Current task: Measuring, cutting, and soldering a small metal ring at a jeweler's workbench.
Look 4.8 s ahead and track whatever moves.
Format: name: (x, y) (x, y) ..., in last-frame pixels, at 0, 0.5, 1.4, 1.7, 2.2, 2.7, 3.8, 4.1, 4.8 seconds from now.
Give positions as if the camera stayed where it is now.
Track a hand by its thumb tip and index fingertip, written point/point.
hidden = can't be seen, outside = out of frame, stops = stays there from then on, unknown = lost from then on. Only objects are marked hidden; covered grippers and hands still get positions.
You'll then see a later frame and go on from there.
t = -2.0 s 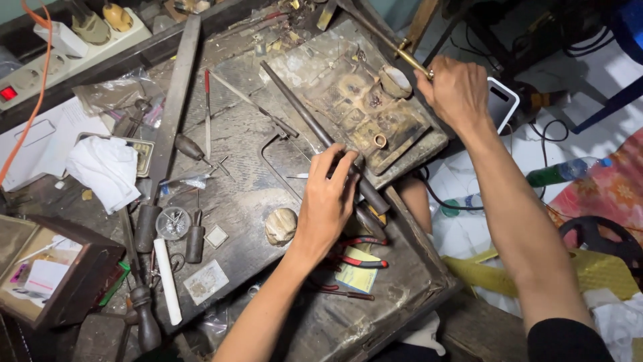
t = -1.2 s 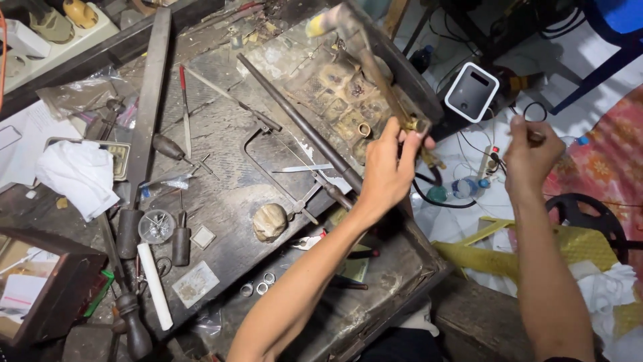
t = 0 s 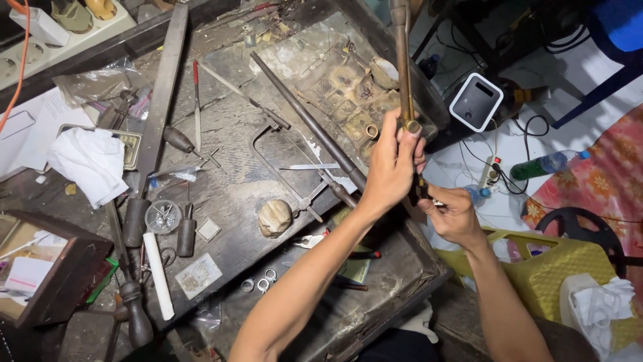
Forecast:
brass gas torch with black hose: (406, 85) (393, 82) (381, 90) (410, 105) (450, 170) (443, 172) (441, 178) stops
yellow lighter: (440, 205) (439, 199) (439, 198) (473, 206) (496, 160) (413, 118) (412, 117) (412, 117) (359, 299)
left hand: (409, 127)/(418, 116) (400, 125)/(408, 113) (392, 133)/(398, 116) (431, 152)/(409, 119) (457, 222)/(444, 196) (451, 225)/(453, 202) (449, 227)/(450, 207) (451, 227)/(451, 211) (451, 225)/(441, 208)
right hand: (420, 200)/(415, 186) (416, 189)/(418, 182) (418, 188)/(417, 186) (445, 196)/(448, 193) (480, 157)/(479, 157) (394, 124)/(402, 106) (402, 119)/(414, 103) (398, 119)/(409, 102) (365, 302)/(362, 296)

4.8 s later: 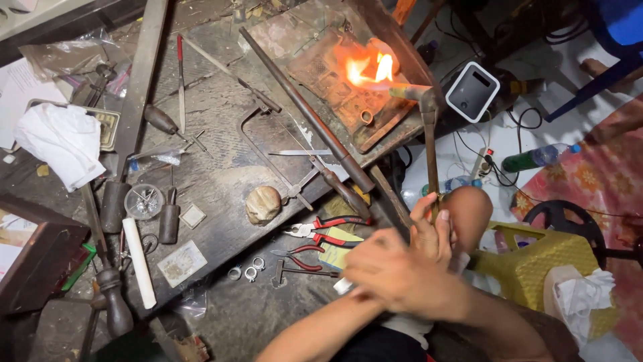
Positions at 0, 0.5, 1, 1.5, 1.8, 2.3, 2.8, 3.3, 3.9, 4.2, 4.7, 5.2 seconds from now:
brass gas torch with black hose: (432, 169) (433, 171) (440, 175) (426, 184) (429, 186) (425, 188) (421, 188) (424, 187) (426, 188) (423, 189) (417, 184) (416, 179)
yellow lighter: (346, 284) (325, 266) stops
left hand: (441, 213)/(432, 195) (451, 219)/(428, 190) (438, 246)/(434, 188) (414, 210)/(401, 215) (398, 219)/(394, 218) (390, 235)/(431, 211) (360, 232)/(412, 207) (325, 221)/(377, 197) (364, 236)/(373, 195) (363, 236)/(373, 195) (336, 221)/(372, 197) (353, 217)/(376, 199)
right hand: (352, 288)/(349, 282) (449, 232)/(456, 196) (439, 214)/(442, 204) (440, 215)/(446, 206) (444, 217)/(447, 206) (441, 220)/(445, 215) (436, 220)/(439, 213) (439, 222)/(442, 214) (441, 223)/(443, 214) (440, 223)/(442, 214) (435, 220)/(436, 211) (435, 213)/(434, 204)

